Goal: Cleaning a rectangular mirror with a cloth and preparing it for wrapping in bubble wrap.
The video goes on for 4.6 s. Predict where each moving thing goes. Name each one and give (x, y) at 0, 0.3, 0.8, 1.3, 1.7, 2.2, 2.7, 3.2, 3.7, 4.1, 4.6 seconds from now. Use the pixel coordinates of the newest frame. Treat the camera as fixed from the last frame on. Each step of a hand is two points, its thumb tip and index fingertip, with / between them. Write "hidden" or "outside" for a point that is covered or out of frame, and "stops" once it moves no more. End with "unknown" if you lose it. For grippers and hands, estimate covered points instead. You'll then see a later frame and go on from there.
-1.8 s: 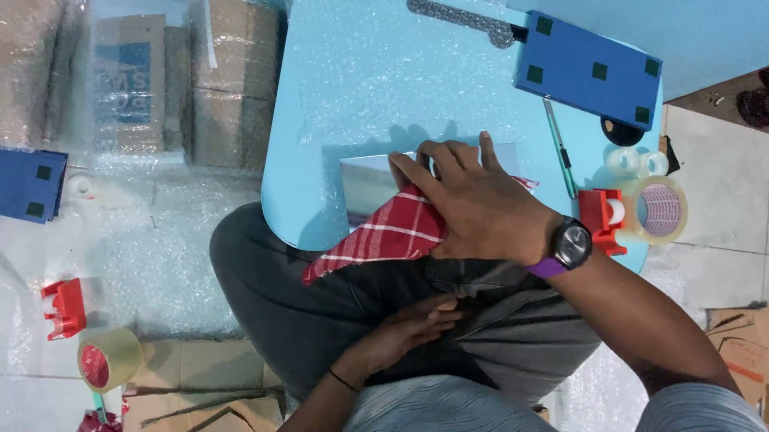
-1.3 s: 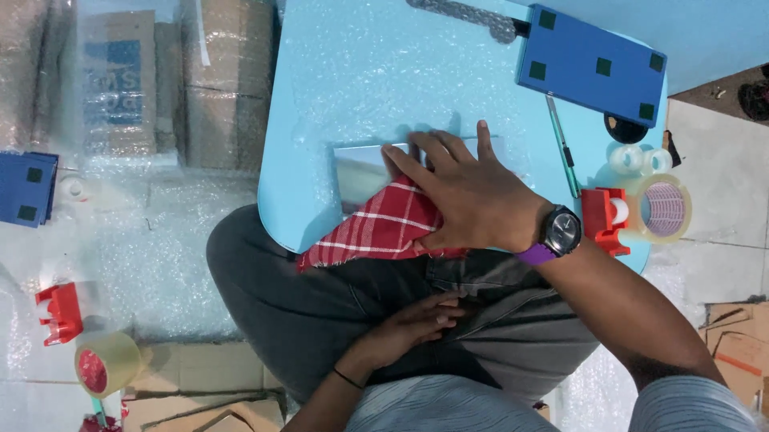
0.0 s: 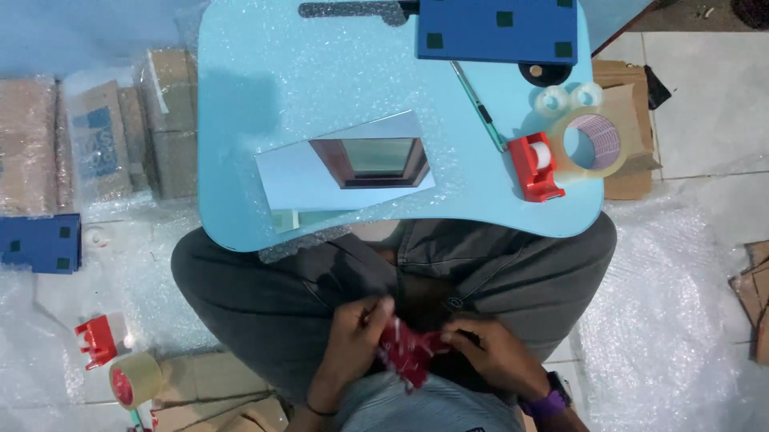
red plaid cloth: (410, 349) (438, 342) (426, 352) (420, 352) (439, 351) (414, 289) (406, 256) (453, 248) (479, 213) (402, 225) (358, 218)
left hand: (388, 318)/(392, 329) (389, 352)/(401, 336) (368, 347)/(378, 355) (354, 345)/(365, 336) (375, 331)/(366, 316) (313, 298)/(308, 262) (305, 277)/(290, 223) (416, 256)/(438, 261) (407, 274)/(404, 195) (404, 246)/(386, 161) (283, 212)/(330, 153)
right hand: (448, 338)/(442, 345) (489, 321)/(487, 332) (520, 333)/(506, 336) (500, 363)/(490, 343) (503, 312)/(494, 314) (523, 299)/(525, 275) (515, 274)/(513, 236) (509, 265)/(536, 219) (501, 231)/(488, 218) (413, 230)/(392, 209) (413, 287)/(402, 234)

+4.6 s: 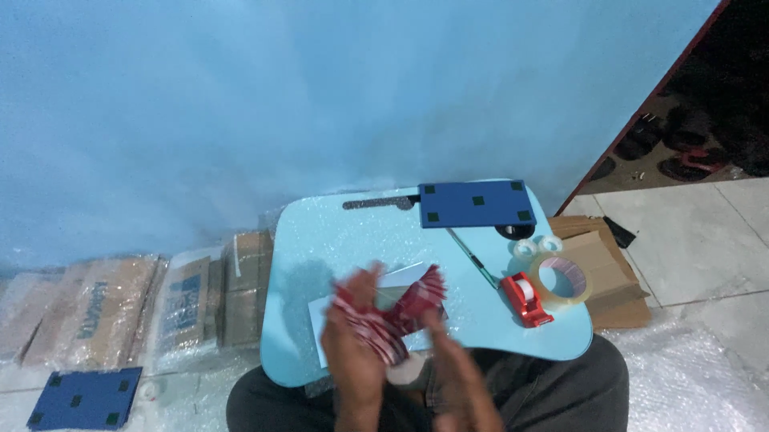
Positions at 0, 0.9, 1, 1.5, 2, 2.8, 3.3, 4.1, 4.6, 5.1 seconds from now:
red plaid cloth: (384, 317) (398, 350) (409, 355) (449, 333) (486, 281) (382, 269) (348, 283) (317, 282) (327, 287) (323, 310)
left hand: (336, 312)/(366, 275) (416, 355)/(414, 313) (452, 380)/(465, 345) (425, 367)/(404, 311) (339, 320)/(334, 300) (294, 310)/(291, 293) (295, 309)/(290, 293) (295, 312)/(288, 293) (291, 310)/(295, 292) (296, 315)/(296, 300)
right hand: (428, 369)/(417, 333) (429, 377)/(432, 343) (438, 378)/(444, 351) (480, 347)/(455, 334) (481, 303)/(484, 285) (339, 301)/(372, 273) (321, 319)/(341, 289) (292, 321)/(307, 288) (306, 325)/(316, 295) (308, 346)/(308, 320)

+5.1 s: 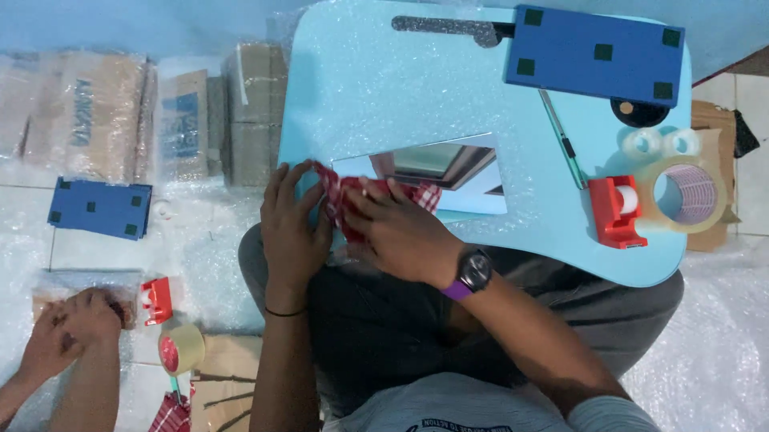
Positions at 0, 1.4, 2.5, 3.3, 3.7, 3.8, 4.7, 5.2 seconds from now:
red plaid cloth: (364, 202) (365, 207) (464, 146) (467, 157) (361, 165) (373, 161) (485, 150) (363, 175)
right hand: (344, 246)/(343, 208) (352, 244)/(358, 216) (434, 174)/(448, 151) (437, 177)/(447, 162) (331, 191)/(344, 172) (353, 188)/(366, 171) (461, 174)/(469, 158) (343, 206)/(357, 186)

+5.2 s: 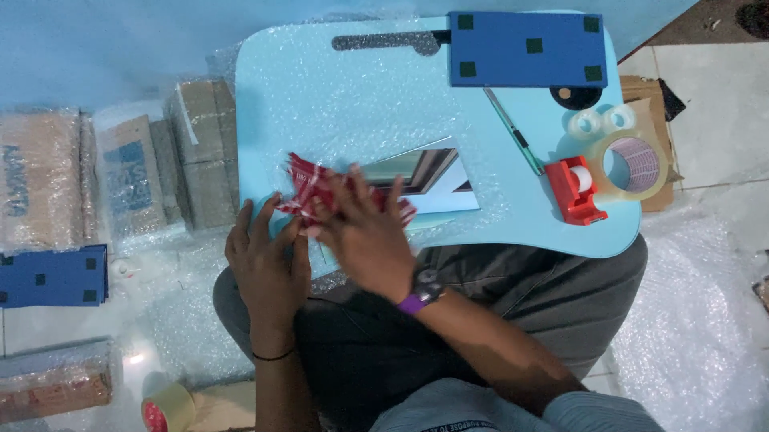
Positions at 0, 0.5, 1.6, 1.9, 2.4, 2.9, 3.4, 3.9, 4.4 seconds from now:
red plaid cloth: (327, 194) (373, 177) (381, 185) (409, 170) (421, 167) (333, 206) (375, 183) (446, 161) (374, 188)
right hand: (310, 228)/(322, 206) (347, 208)/(354, 189) (355, 228)/(367, 192) (369, 209)/(390, 166) (387, 206)/(410, 170) (307, 257)/(324, 210) (334, 225)/(355, 187) (403, 192)/(428, 160) (342, 224)/(362, 190)

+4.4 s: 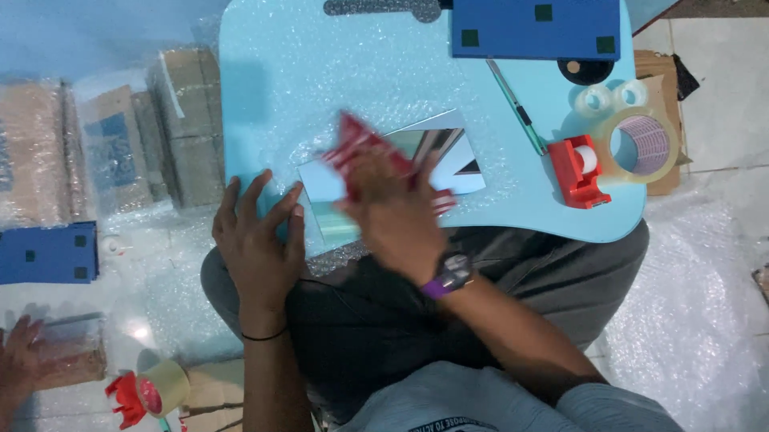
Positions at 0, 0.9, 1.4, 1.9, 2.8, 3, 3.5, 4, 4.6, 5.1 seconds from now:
red plaid cloth: (371, 162) (456, 145) (339, 188) (397, 155) (445, 145) (359, 175) (467, 139) (366, 191) (337, 194) (390, 171)
right hand: (337, 201)/(358, 165) (417, 177)/(434, 148) (317, 229)/(332, 189) (356, 190)/(377, 157) (404, 180)/(425, 149) (323, 219)/(339, 183) (433, 169)/(450, 145) (346, 233)/(359, 204) (310, 238)/(323, 199) (346, 208)/(368, 172)

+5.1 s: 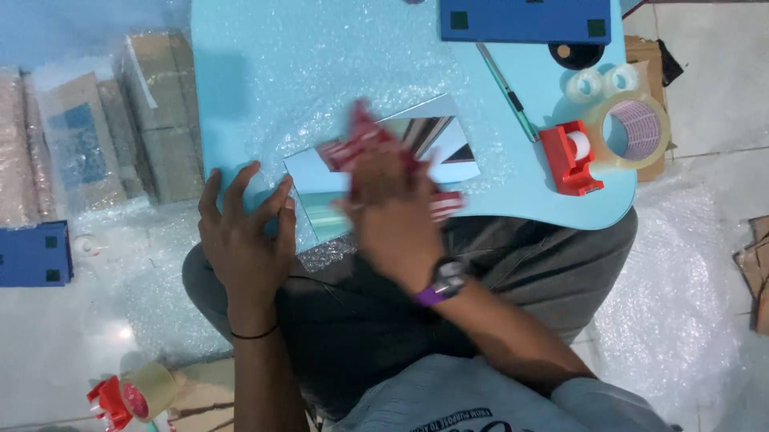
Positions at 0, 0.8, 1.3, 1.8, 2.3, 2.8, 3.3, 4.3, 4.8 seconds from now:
red plaid cloth: (379, 158) (336, 186) (443, 141) (435, 144) (327, 195) (384, 159) (459, 133) (346, 200) (447, 157)
right hand: (334, 197)/(357, 160) (298, 229)/(320, 187) (387, 176)/(412, 143) (401, 183)/(415, 161) (298, 236)/(318, 203) (346, 198)/(367, 164) (425, 165)/(440, 139) (312, 246)/(328, 201) (412, 188)/(427, 156)

